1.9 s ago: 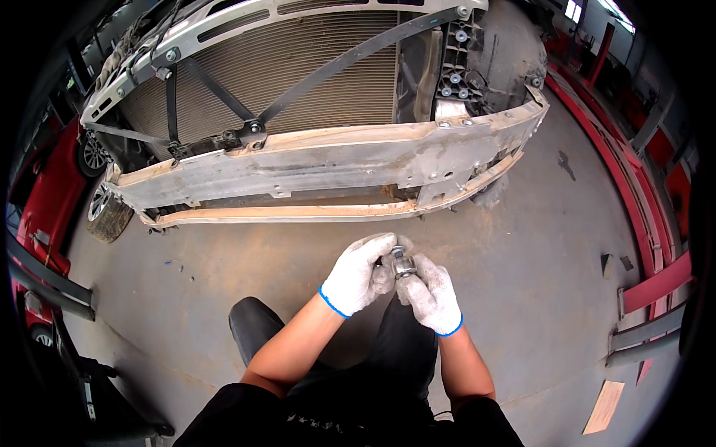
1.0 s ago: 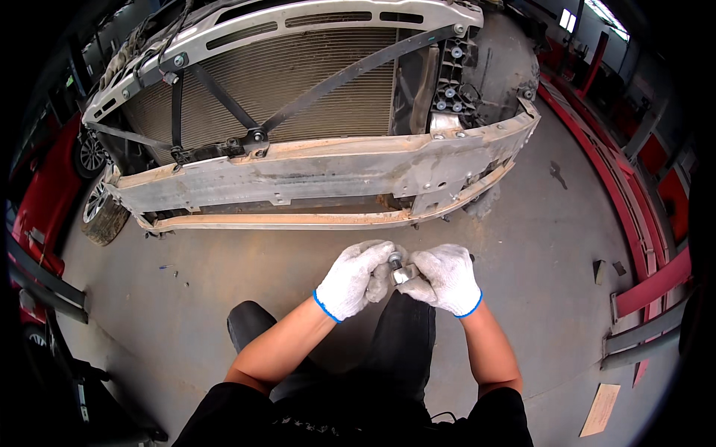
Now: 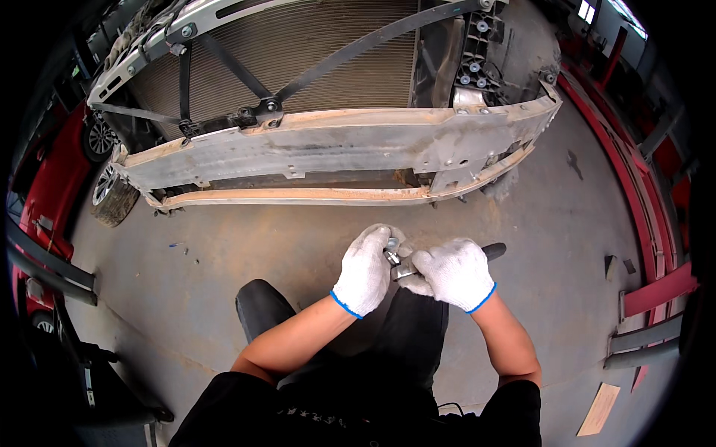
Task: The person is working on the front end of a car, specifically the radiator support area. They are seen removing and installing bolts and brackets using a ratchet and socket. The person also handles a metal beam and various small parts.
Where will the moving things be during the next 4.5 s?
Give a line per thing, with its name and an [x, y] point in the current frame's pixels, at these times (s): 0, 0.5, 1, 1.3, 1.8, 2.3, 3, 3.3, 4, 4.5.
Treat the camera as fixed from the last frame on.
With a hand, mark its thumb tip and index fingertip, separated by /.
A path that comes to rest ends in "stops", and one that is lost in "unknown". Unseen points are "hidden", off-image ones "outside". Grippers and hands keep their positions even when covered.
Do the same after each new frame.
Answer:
ratchet wrench with black handle: [416, 266] [399, 278] [420, 268] [501, 116] [522, 64] [515, 68] [501, 78] [494, 72] [521, 65] [531, 61]
silver bolt with washer: [392, 242] [398, 250] [384, 238] [386, 157] [373, 83] hidden hidden hidden hidden hidden
left hand: [382, 231]/[396, 238] [388, 237]/[400, 246] [372, 228]/[390, 228] [373, 147]/[393, 146] [357, 73]/[381, 75] [384, 93]/[379, 98] [383, 103]/[373, 105] [467, 127]/[468, 113] [556, 103]/[530, 107] [226, 100]/[214, 92]
right hand: [409, 281]/[428, 269] [397, 291]/[399, 273] [412, 277]/[407, 263] [508, 83]/[495, 92] [502, 30]/[506, 32] [490, 23]/[502, 29] [485, 24]/[497, 29] [480, 22]/[492, 28] [498, 29]/[501, 20] [509, 29]/[504, 22]

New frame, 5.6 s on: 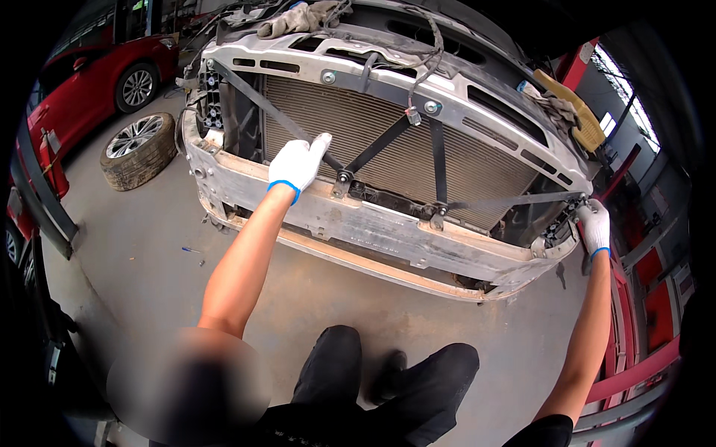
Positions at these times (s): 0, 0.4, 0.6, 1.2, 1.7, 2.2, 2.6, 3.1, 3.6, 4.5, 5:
ratchet wrench with black handle: [586, 232] [586, 215] [579, 229] [535, 205] [441, 138] [429, 131] [437, 140] [424, 184] [430, 181] [458, 136] [518, 128]
left hand: [330, 135]/[311, 162] [327, 140]/[313, 164] [329, 139]/[310, 166] [327, 142]/[310, 168] [329, 141]/[313, 167] [324, 146]/[307, 171] [398, 116]/[405, 113] [439, 104]/[441, 112] [436, 99]/[437, 107] [541, 202]/[549, 194] [389, 113]/[393, 122]
right hand: [580, 208]/[580, 205] [580, 211]/[584, 204] [578, 210]/[576, 207] [523, 181]/[526, 176] [429, 137]/[441, 137] [415, 132]/[432, 132] [410, 130]/[427, 138] [424, 130]/[428, 140] [427, 130]/[433, 136] [420, 130]/[439, 122] [450, 135]/[458, 125]

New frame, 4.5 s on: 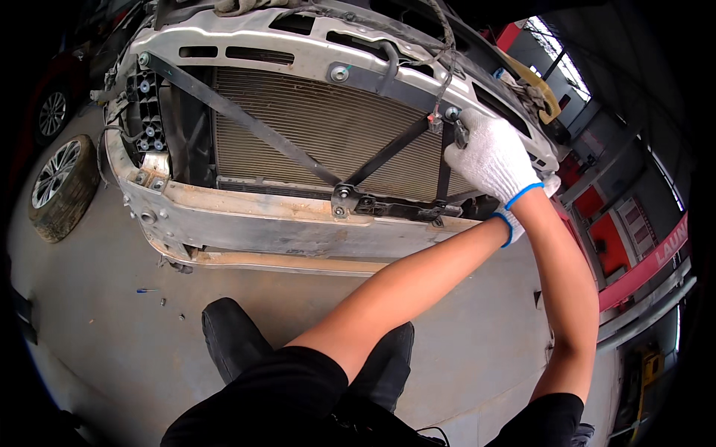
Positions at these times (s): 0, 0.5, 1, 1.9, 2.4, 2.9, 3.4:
ratchet wrench with black handle: [475, 145] [542, 149] [551, 139] [554, 139] [551, 144] [487, 146] [464, 203]
silver bolt with washer: [451, 113] [463, 123] [468, 127] [475, 135] [473, 134] stops
left hand: [545, 205]/[546, 194] [406, 121]/[406, 128] [448, 107]/[450, 118] [458, 106]/[460, 118] [456, 115]/[456, 125] [451, 112]/[451, 120] [455, 116]/[456, 121]
right hand: [453, 146]/[467, 136] [477, 150]/[483, 139] [479, 141]/[484, 134] [486, 150]/[493, 139] [475, 142]/[487, 131] [487, 128]/[482, 137] [482, 134]/[473, 144]

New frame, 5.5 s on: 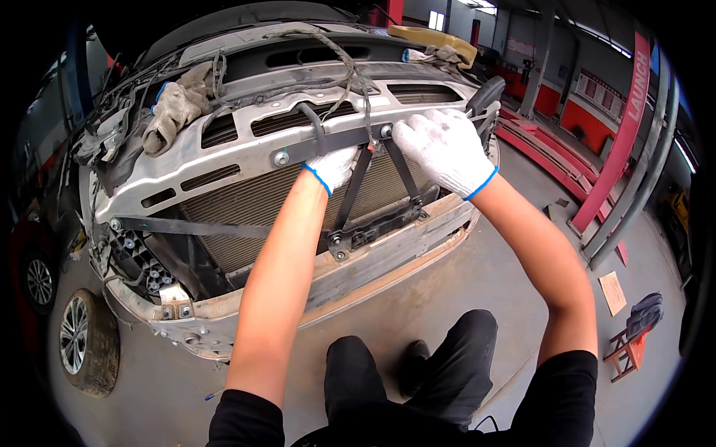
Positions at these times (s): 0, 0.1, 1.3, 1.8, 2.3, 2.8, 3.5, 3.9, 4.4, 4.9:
ratchet wrench with black handle: [464, 114] [468, 139] [435, 209] [384, 143] [400, 151] [401, 145] [404, 135] [428, 173] [455, 222] [437, 204]
left hand: [357, 120]/[360, 124] [356, 121]/[361, 125] [349, 123]/[353, 129] [355, 122]/[360, 126] [362, 126]/[368, 129] [367, 125]/[374, 130] [377, 152]/[377, 151] [382, 150]/[376, 155] [386, 151]/[378, 149] [383, 157]/[373, 159]
right hand: [401, 148]/[402, 137] [391, 145]/[402, 138] [387, 129]/[388, 152] [379, 134]/[392, 124] [381, 138]/[397, 145] [381, 133]/[399, 141] [384, 132]/[402, 139] [385, 120]/[399, 135] [384, 126]/[406, 134] [381, 131]/[401, 142]

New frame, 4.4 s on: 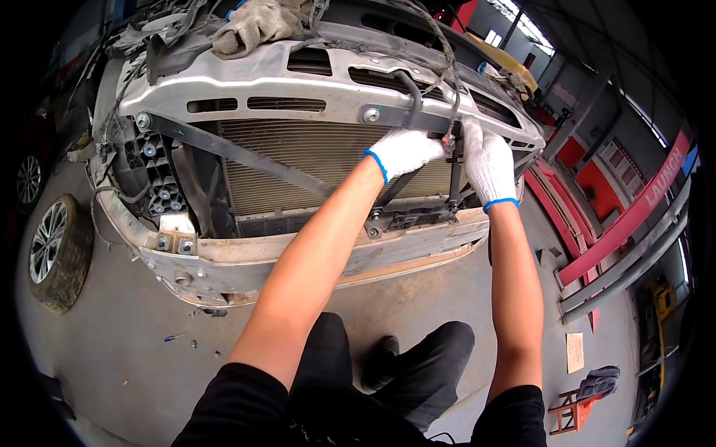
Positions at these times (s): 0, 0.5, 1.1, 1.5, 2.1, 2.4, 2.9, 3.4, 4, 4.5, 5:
ratchet wrench with black handle: [488, 235] [478, 213] [481, 247] [464, 214] [400, 295] [500, 236] [471, 272] [440, 305] [396, 334] [391, 338] [391, 338]
silver bolt with washer: [461, 130] [460, 129] [458, 174] [455, 203] [342, 318] [308, 203] [305, 205] hidden hidden hidden hidden
left hand: [447, 146]/[436, 142] [440, 151]/[426, 149] [428, 151]/[422, 148] [399, 165]/[393, 154] [335, 294]/[344, 296] [310, 178]/[320, 185] [308, 177]/[318, 178] [331, 284]/[338, 277] [392, 168]/[380, 164] [393, 168]/[378, 167] [391, 198]/[381, 198]
right hand: [456, 123]/[468, 139] [453, 127]/[462, 143] [466, 157]/[466, 166] [452, 213]/[454, 210] [391, 294]/[390, 271] [434, 209]/[445, 190] [433, 209]/[447, 189] [436, 278]/[435, 271] [394, 319]/[395, 313] [393, 323]/[395, 318] [391, 326]/[394, 320]

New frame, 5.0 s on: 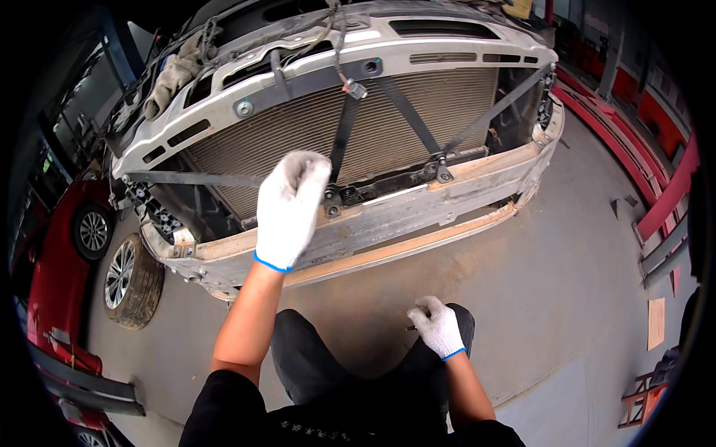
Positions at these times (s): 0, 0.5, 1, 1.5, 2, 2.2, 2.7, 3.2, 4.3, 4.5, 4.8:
ratchet wrench with black handle: [416, 325] [411, 315] [384, 327] [363, 336] [374, 333] [377, 336] [421, 300] [450, 145] [436, 118] [428, 129] [407, 157]
silver bolt with washer: hidden hidden hidden hidden hidden hidden hidden [420, 113] [386, 68] stops
left hand: [331, 172]/[331, 174] [362, 325]/[370, 335] [349, 317]/[362, 319] [345, 315]/[356, 320] [348, 311]/[359, 317] [350, 304]/[360, 310] [374, 274]/[386, 276] [402, 112]/[429, 109] [361, 115]/[354, 96] [390, 100]/[384, 93] [395, 91]/[386, 92]
right hand: [414, 312]/[422, 304] [397, 321]/[405, 310] [366, 337]/[380, 325] [369, 342]/[362, 323] [360, 344]/[370, 324] [367, 340]/[371, 322] [395, 302]/[409, 288] [427, 143]/[448, 125] [396, 80]/[410, 66] [392, 75]/[410, 63] [382, 83]/[412, 71]

